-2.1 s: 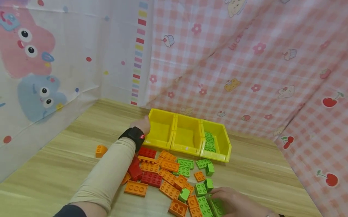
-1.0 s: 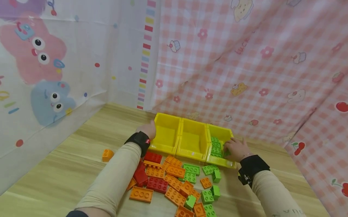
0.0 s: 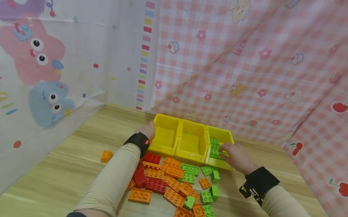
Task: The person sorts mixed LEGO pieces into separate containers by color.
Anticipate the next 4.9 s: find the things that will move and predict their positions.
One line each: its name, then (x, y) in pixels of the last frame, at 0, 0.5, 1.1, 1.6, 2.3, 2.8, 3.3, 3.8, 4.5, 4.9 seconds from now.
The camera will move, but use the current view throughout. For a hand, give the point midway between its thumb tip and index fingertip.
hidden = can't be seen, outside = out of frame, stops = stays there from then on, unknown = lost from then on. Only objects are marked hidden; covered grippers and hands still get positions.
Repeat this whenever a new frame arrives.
long green brick: (209, 212) (209, 212) outside (220, 184) (227, 151) (227, 153) (226, 154) (225, 154) stops
right hand: (216, 155) (207, 212) (210, 216) (220, 185) (222, 151) (223, 154) (222, 156) (220, 155) (192, 171) (193, 173)

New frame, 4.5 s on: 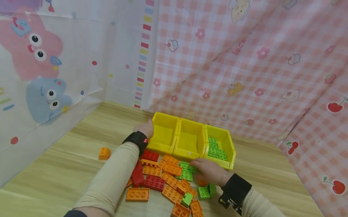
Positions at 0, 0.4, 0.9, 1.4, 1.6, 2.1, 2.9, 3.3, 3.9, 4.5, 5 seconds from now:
flat green plate: (188, 166) (189, 167) (202, 159) (223, 144) (220, 145) (218, 147) (219, 145) (219, 145) (219, 145) (219, 145) hidden
flat green plate: (206, 168) (206, 168) (206, 168) (206, 168) (206, 168) (206, 168) (206, 168) (206, 168) (198, 170) (199, 166) (219, 152)
right hand: (189, 168) (191, 171) (203, 162) (221, 146) (220, 144) (218, 144) (212, 151) (199, 167) (196, 171) (194, 166) (210, 147)

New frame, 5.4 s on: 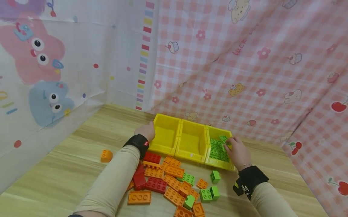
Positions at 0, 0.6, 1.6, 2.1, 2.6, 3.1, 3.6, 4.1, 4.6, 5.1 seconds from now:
flat green plate: (188, 178) (188, 178) (188, 178) (188, 178) (189, 177) (197, 174) (220, 154) stops
right hand: (221, 143) (219, 146) (219, 147) (201, 153) (187, 177) (198, 172) (222, 155) (216, 154) (215, 155) (202, 187)

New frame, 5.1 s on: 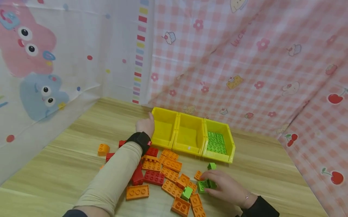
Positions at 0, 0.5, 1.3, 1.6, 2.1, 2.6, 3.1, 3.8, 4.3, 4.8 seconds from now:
square green brick: (203, 187) (203, 187) (218, 142) (213, 140) (212, 142) (213, 141) (213, 141) (213, 141) hidden hidden
small green brick: (212, 167) (212, 167) (212, 167) (212, 167) (212, 167) (212, 167) (212, 169) (217, 162) (220, 141) (214, 142)
right hand: (199, 180) (199, 184) (213, 141) (209, 138) (207, 139) (210, 156) (210, 165) (213, 159) (216, 141) (211, 140)

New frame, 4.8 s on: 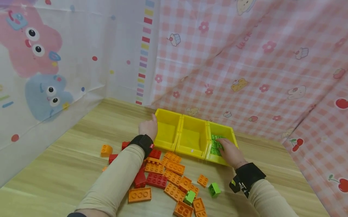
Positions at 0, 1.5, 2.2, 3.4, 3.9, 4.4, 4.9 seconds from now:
small green brick: (214, 189) (215, 189) (224, 155) (214, 138) (214, 141) hidden hidden
right hand: (214, 143) (210, 185) (219, 151) (210, 135) (210, 137) (208, 146) (192, 188)

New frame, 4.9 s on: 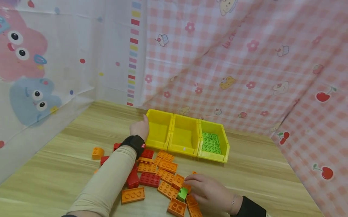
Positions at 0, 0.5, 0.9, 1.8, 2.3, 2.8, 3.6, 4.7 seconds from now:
small green brick: (183, 193) (183, 194) (187, 185) (213, 136) (215, 139) stops
left hand: (146, 119) (146, 119) (146, 119) (146, 120) (146, 119) (146, 119) (149, 134) (144, 161)
right hand: (185, 185) (178, 192) (184, 177) (212, 134) (211, 136) (219, 133) stops

